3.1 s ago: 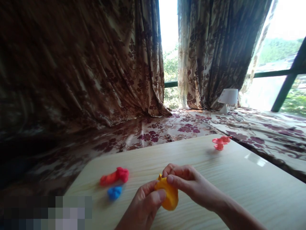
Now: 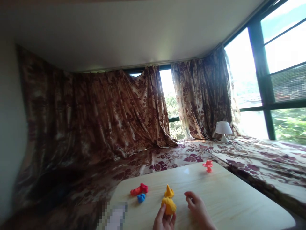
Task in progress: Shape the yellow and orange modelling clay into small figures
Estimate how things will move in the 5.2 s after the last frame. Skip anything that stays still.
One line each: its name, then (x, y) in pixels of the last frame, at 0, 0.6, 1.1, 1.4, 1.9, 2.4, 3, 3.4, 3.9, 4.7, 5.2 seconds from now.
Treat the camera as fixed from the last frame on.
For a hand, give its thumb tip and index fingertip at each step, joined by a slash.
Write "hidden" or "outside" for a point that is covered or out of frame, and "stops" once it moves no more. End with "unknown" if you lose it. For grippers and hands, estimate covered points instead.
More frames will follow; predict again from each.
rounded yellow clay lump: (169, 206) (170, 207) (170, 207) (170, 209) (171, 210) (174, 206) (174, 207) (174, 209) (174, 209) (176, 213) (173, 211)
left hand: (166, 205)/(165, 202) (167, 205)/(166, 204) (167, 205)/(167, 204) (167, 206)/(167, 204) (167, 207)/(168, 204) (171, 205)/(171, 200) (171, 204)/(172, 198) (171, 204)/(172, 200) (172, 204)/(172, 201) (172, 204)/(174, 202) (170, 201)/(174, 199)
right hand: (186, 198)/(183, 197) (187, 199)/(184, 197) (187, 200)/(184, 198) (187, 200)/(184, 198) (187, 199)/(184, 197) (180, 194)/(178, 194) (178, 198)/(174, 197) (178, 200)/(174, 195) (179, 199)/(174, 197) (178, 200)/(175, 197) (178, 205)/(174, 199)

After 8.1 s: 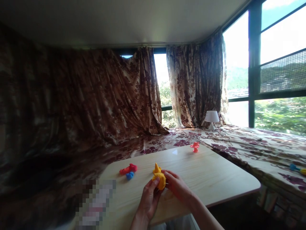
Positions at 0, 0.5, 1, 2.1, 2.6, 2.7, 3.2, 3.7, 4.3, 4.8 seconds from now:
left hand: (160, 178)/(160, 174) (161, 179)/(162, 176) (161, 180)/(164, 176) (161, 178)/(162, 176) (161, 179)/(164, 177) (162, 180)/(165, 178) (162, 180)/(164, 178) (159, 179)/(159, 176) stops
right hand: (165, 173)/(160, 172) (165, 172)/(160, 172) (163, 175)/(160, 173) (165, 172)/(161, 172) (164, 173)/(160, 172) (163, 176)/(160, 173) (163, 176)/(160, 173) (162, 180)/(159, 173) (164, 175)/(160, 173) (163, 177)/(159, 174)

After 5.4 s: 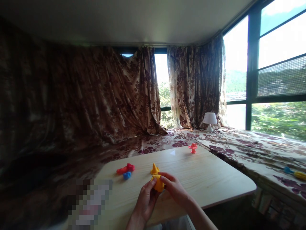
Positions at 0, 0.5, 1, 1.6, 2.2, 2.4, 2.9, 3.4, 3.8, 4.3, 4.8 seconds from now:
rounded yellow clay lump: (158, 183) (161, 177) (155, 178) (160, 183) (155, 185) (157, 186) (160, 190) (160, 192) (161, 193) (162, 190) (161, 190)
left hand: (157, 180)/(159, 178) (152, 178)/(150, 174) (152, 178)/(152, 174) (162, 183)/(159, 176) (156, 181)/(154, 179) (158, 182)/(152, 173) (156, 181)/(157, 180) (156, 182)/(158, 181) (157, 183)/(160, 183) stops
right hand: (161, 178)/(157, 175) (165, 174)/(164, 169) (166, 172)/(163, 169) (161, 178)/(161, 178) (158, 180)/(158, 184) (158, 181)/(157, 185) (159, 180)/(159, 183) (159, 181)/(158, 184) (159, 182)/(158, 184) (162, 176)/(159, 180) (161, 176)/(160, 182)

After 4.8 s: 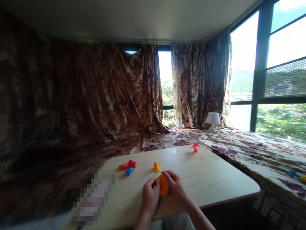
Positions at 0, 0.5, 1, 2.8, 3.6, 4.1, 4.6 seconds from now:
rounded yellow clay lump: (163, 185) (164, 183) (162, 186) (161, 173) (161, 179) (160, 180) (161, 182)
left hand: (160, 179)/(163, 180) (162, 180)/(163, 176) (162, 180)/(164, 178) (156, 171)/(158, 166) (156, 177)/(158, 171) (157, 178)/(156, 170) (158, 179)/(158, 170)
right hand: (163, 172)/(162, 177) (162, 175)/(162, 179) (161, 177)/(159, 176) (163, 176)/(163, 183) (167, 173)/(167, 182) stops

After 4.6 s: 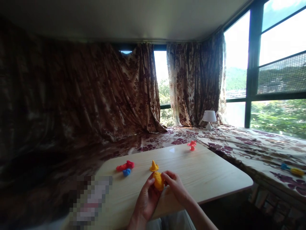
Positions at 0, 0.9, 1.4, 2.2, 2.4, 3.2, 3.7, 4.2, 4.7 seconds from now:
rounded yellow clay lump: (158, 181) (161, 185) (161, 179) (157, 172) (156, 173) (157, 173) (154, 174) (156, 176) (156, 181)
left hand: (155, 178)/(155, 170) (159, 174)/(159, 177) (155, 173)/(158, 168) (155, 175)/(153, 168) (156, 176)/(151, 168) (158, 177)/(152, 167) (154, 177)/(151, 168) (153, 177)/(153, 167) (154, 176)/(153, 168)
right hand: (161, 172)/(162, 180) (162, 173)/(162, 180) (164, 171)/(163, 166) (162, 173)/(160, 172) (161, 174)/(160, 173) (162, 174)/(161, 172) (164, 171)/(162, 169) (160, 174)/(156, 173) (160, 172)/(157, 172)

